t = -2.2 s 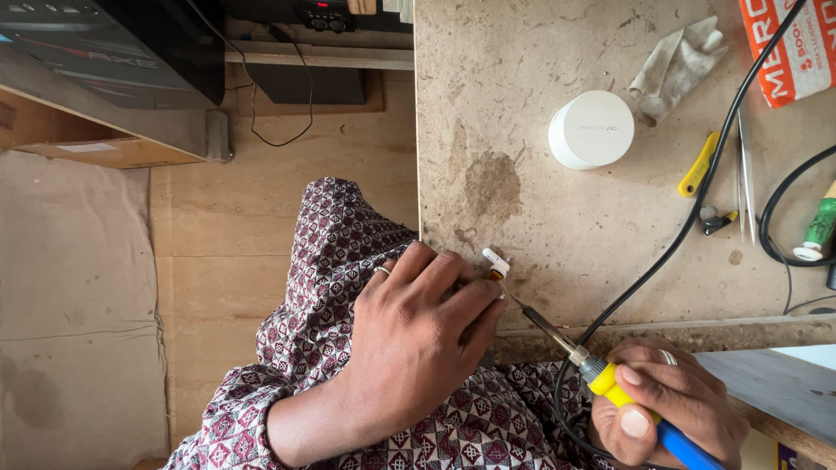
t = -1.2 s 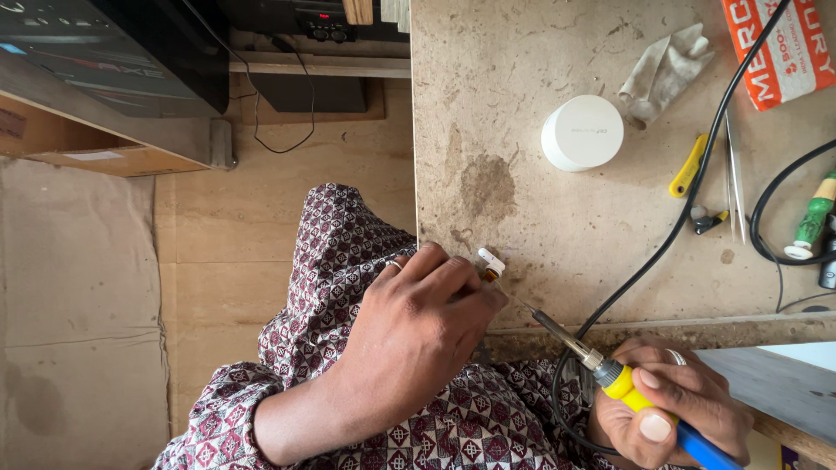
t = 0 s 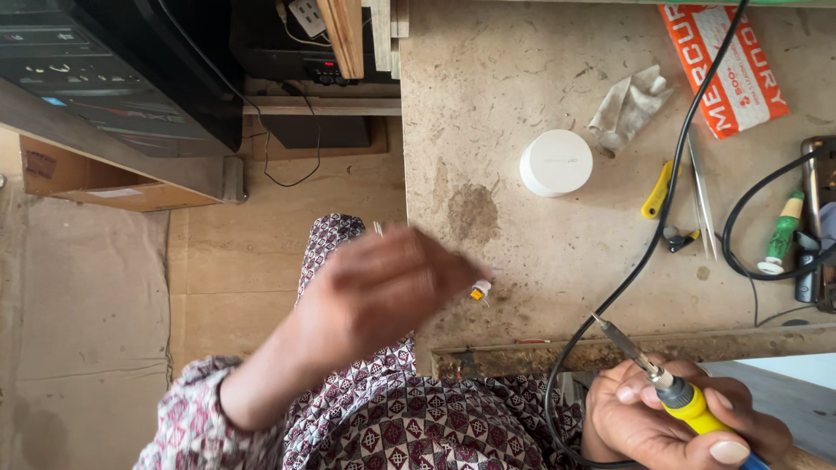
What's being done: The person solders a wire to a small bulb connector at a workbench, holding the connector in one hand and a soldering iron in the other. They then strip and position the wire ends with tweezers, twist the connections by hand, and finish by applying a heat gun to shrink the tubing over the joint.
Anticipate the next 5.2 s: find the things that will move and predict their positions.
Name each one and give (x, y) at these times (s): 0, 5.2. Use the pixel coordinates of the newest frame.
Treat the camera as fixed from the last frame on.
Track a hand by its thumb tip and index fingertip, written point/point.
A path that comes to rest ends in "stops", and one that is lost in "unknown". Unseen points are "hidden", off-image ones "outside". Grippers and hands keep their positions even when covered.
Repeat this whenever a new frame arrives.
left hand: (475, 281)/(469, 280) (452, 237)/(458, 223)

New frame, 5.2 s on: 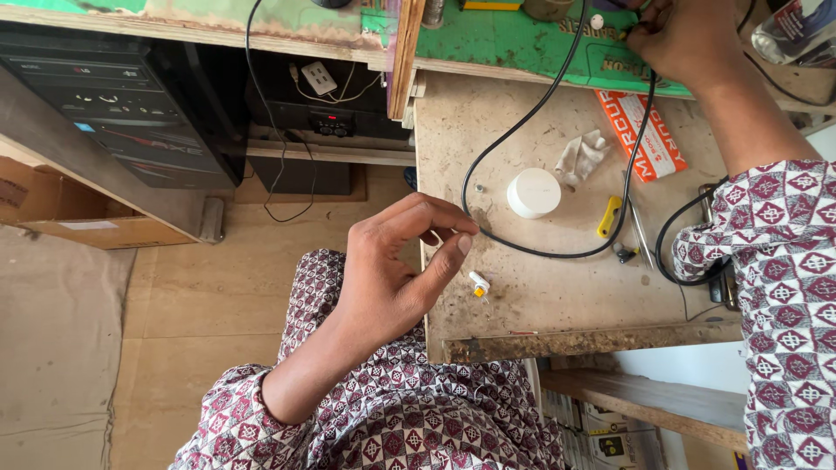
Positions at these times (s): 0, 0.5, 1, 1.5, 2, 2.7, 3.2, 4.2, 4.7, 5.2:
small black earbud: hidden hidden hidden (529, 295) (515, 304) (504, 309) (493, 315) (414, 344) (414, 322) (466, 306)
left hand: (461, 241)/(467, 230) (462, 247)/(465, 239) (476, 244)/(482, 236) (527, 314)/(530, 269) (502, 322)/(508, 291) (506, 324)/(495, 296) (499, 323)/(492, 289) (421, 363)/(412, 329) (417, 341)/(410, 303) (468, 324)/(463, 289)

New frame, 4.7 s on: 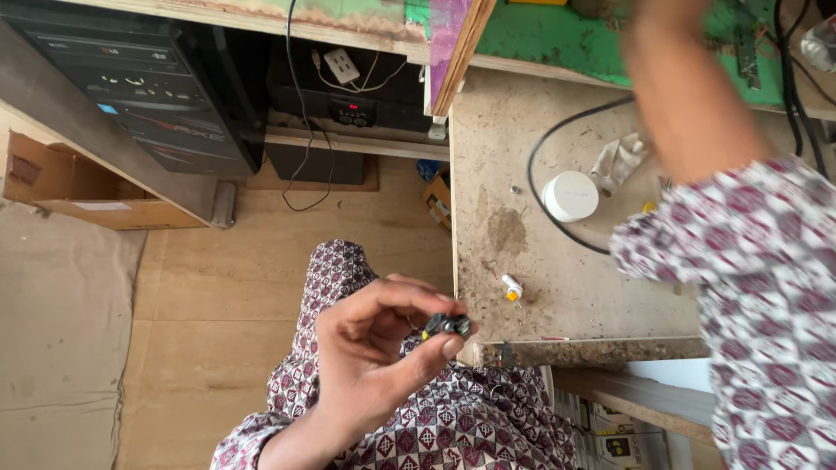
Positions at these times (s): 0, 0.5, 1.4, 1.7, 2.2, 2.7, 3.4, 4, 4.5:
yellow and blue soldering iron: hidden hidden hidden (704, 453) (637, 465) outside outside outside outside
small black earbud: (448, 325) (499, 310) (518, 328) (518, 328) (524, 332) (526, 336) (531, 340) stops
left hand: (450, 344)/(443, 305) (499, 328)/(496, 292) (521, 339)/(516, 316) (516, 339)/(514, 320) (517, 344)/(511, 328) (519, 348)/(512, 332) (522, 355)/(517, 336) stops

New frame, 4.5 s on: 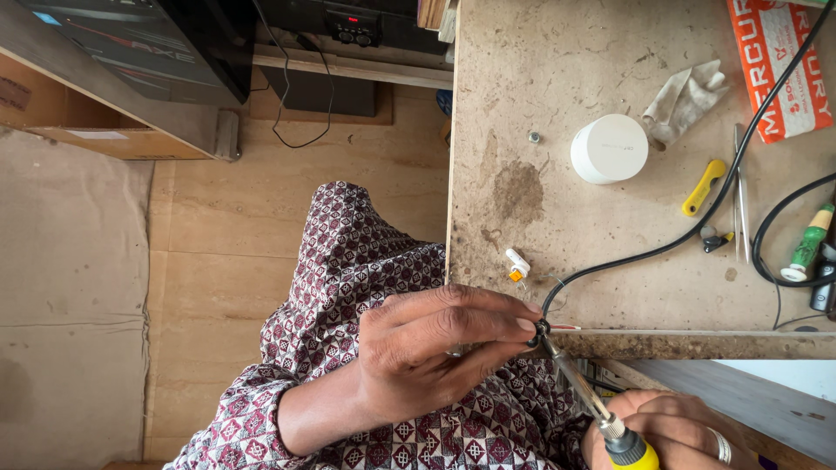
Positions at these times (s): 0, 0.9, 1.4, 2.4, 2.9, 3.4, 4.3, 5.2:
yellow and blue soldering iron: (627, 448) (627, 448) (627, 447) (632, 448) (635, 448) (636, 446) (662, 429) (661, 437)
right hand: (680, 408)/(699, 412) (639, 387)/(652, 397) (621, 392)/(638, 412) (635, 397)/(645, 426) (627, 399)/(654, 411) (637, 398)/(649, 418) (713, 434)/(690, 425) (714, 424)/(667, 417)

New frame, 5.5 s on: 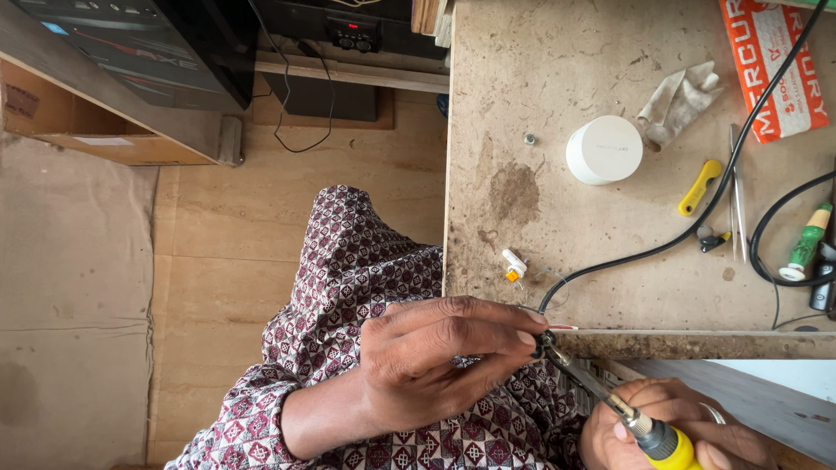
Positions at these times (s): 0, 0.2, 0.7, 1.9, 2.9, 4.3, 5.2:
yellow and blue soldering iron: (658, 440) (655, 441) (652, 440) (646, 441) (640, 442) (640, 447) (653, 445)
left hand: (529, 355)/(516, 345) (528, 353)/(516, 340) (528, 351)/(519, 338) (526, 351)/(518, 339) (529, 351)/(517, 341) (533, 353)/(518, 338) (533, 352)/(528, 323)
right hand: (689, 435)/(659, 427) (693, 435)/(667, 422) (672, 407)/(652, 414) (657, 427)/(637, 423) (653, 408)/(661, 426) (670, 395)/(678, 421) (669, 430)/(651, 429)

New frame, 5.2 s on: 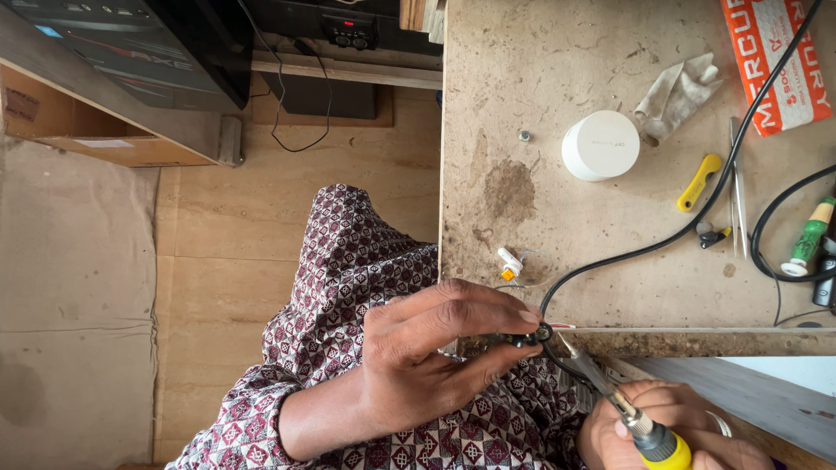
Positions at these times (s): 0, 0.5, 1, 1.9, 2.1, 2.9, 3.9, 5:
yellow and blue soldering iron: (656, 443) (653, 448) (733, 432) (657, 313) (657, 308) (655, 297) (707, 332) (682, 337)
small black earbud: (530, 336) (527, 333) (527, 328) (553, 360) (554, 361) (545, 365) (530, 346) (526, 347)
left hand: (530, 352)/(524, 323) (530, 348)/(515, 317) (532, 344)/(519, 316) (538, 377)/(531, 359) (537, 375)/(533, 362) (541, 375)/(536, 355) (526, 355)/(525, 328) (528, 362)/(528, 329)
right hand: (672, 427)/(654, 426) (647, 402)/(649, 417) (718, 467)/(684, 427) (580, 368)/(678, 348) (587, 366)/(681, 350) (582, 356)/(687, 332) (697, 406)/(746, 381) (593, 387)/(701, 374)

